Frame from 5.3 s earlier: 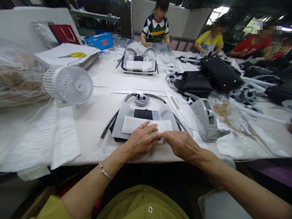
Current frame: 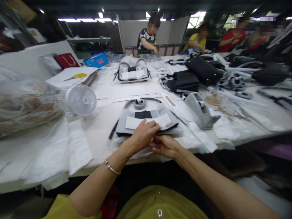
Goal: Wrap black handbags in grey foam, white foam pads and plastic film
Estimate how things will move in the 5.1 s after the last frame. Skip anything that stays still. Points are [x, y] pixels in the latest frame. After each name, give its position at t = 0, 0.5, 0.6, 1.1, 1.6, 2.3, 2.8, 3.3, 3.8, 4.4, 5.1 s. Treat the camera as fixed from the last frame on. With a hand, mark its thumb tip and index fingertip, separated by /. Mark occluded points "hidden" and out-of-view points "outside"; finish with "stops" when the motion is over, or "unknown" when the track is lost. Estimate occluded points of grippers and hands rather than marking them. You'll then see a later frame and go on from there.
black handbag wrapped in grey foam with white pad: [145, 121] [147, 121] [148, 122] [147, 121] [147, 121] [149, 124] [147, 129] [146, 129] [146, 128] [144, 127] [141, 126]
clear tape strip: [164, 158] [164, 158] [164, 158] [164, 158] [166, 155] [158, 121] [157, 116] [157, 116] [158, 120] [159, 123] [159, 123]
left hand: [153, 135]/[162, 130] [153, 134]/[162, 130] [153, 135]/[162, 130] [152, 134]/[163, 130] [154, 135]/[162, 131] [154, 136]/[162, 128] [161, 129]/[160, 125] [162, 129]/[157, 122] [160, 127]/[158, 122] [159, 134]/[162, 128] [156, 131]/[163, 126]
right hand: [152, 137]/[153, 138] [153, 137]/[151, 142] [156, 138]/[155, 144] [173, 132]/[164, 130] [173, 151]/[165, 151] [169, 129]/[165, 133] [164, 125]/[166, 128] [162, 124]/[162, 126] [161, 124]/[164, 126] [161, 124]/[163, 124] [223, 106]/[224, 111]

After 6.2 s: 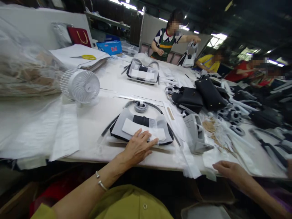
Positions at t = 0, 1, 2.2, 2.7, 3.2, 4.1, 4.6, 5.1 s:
left hand: [152, 151]/[159, 138] [149, 146]/[160, 138] [151, 148]/[159, 139] [131, 141]/[135, 128] [131, 139]/[134, 129] [124, 139]/[132, 132] [126, 134]/[134, 129] [128, 135]/[135, 130]
right hand: [212, 159]/[219, 167] [156, 139]/[155, 133] [149, 126]/[147, 116] [148, 126]/[148, 117] [135, 134]/[136, 120] [134, 140]/[134, 130] [133, 139]/[136, 127] [136, 132]/[136, 131]

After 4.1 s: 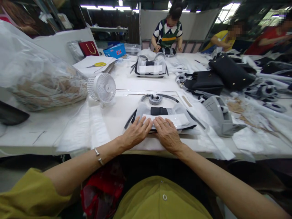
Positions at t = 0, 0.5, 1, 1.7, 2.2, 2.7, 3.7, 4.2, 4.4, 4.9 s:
long white foam roll: [185, 128] [185, 128] [185, 128] [185, 128] [185, 128] [185, 128] [183, 127] [181, 122] [181, 121] [179, 118]
clear tape strip: [178, 125] [178, 125] [178, 125] [178, 125] [178, 125] [178, 125] [178, 125] [173, 120] stops
clear tape strip: hidden hidden hidden hidden hidden hidden [213, 129] [228, 146] [231, 149] [231, 144]
right hand: [155, 130]/[153, 121] [154, 130]/[155, 117] [156, 122]/[156, 121] [212, 97]/[207, 98] [202, 106]/[200, 108] [206, 123]/[202, 121] [209, 134]/[210, 134] [240, 159]/[223, 147] [241, 156]/[229, 151] [228, 140]/[232, 146]

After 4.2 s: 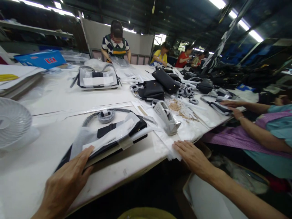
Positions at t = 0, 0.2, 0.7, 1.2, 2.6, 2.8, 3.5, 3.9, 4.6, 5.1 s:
black handbag wrapped in grey foam with white pad: [109, 137] [109, 137] [109, 137] [111, 134] [103, 126] [107, 138] [102, 142] [102, 141] [102, 145] [104, 145]
long white foam roll: [136, 136] [136, 135] [134, 132] [127, 129] [117, 123] [137, 139] hidden hidden hidden hidden
clear tape strip: [124, 139] [124, 139] [124, 138] [120, 131] [105, 126] [123, 139] [130, 139] stops
clear tape strip: [173, 147] [176, 150] [174, 147] [137, 161] [71, 196] stops
left hand: [88, 163]/[92, 147] [88, 162]/[92, 146] [87, 161]/[90, 145] [86, 157]/[88, 142] [72, 159]/[71, 145] [74, 165]/[83, 149] [83, 167]/[93, 153] [84, 166]/[94, 151] [86, 168]/[95, 154] [91, 167]/[99, 153]
right hand: [184, 153]/[173, 147] [184, 150]/[177, 149] [174, 139]/[178, 144] [136, 157]/[138, 155] unknown

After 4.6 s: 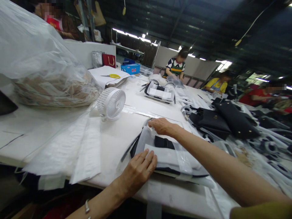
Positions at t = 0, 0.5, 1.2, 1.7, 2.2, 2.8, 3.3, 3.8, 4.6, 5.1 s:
black handbag wrapped in grey foam with white pad: [167, 155] [166, 155] [166, 154] [165, 153] [165, 153] [164, 153] [168, 153] [173, 154] [176, 156] [170, 153]
long white foam roll: hidden hidden hidden hidden hidden hidden hidden [207, 177] [211, 187] [211, 187]
clear tape strip: [154, 198] [154, 198] [154, 198] [154, 198] [156, 127] [157, 125] [155, 147] [163, 149] [163, 149] [153, 143]
right hand: [156, 128]/[150, 128] [155, 133]/[149, 131] [167, 138]/[171, 146] [153, 135]/[156, 137] [155, 126]/[157, 129] [158, 119]/[160, 118] [156, 156]/[152, 159] [180, 210]/[173, 200] [170, 215]/[161, 208] [154, 137]/[156, 138]

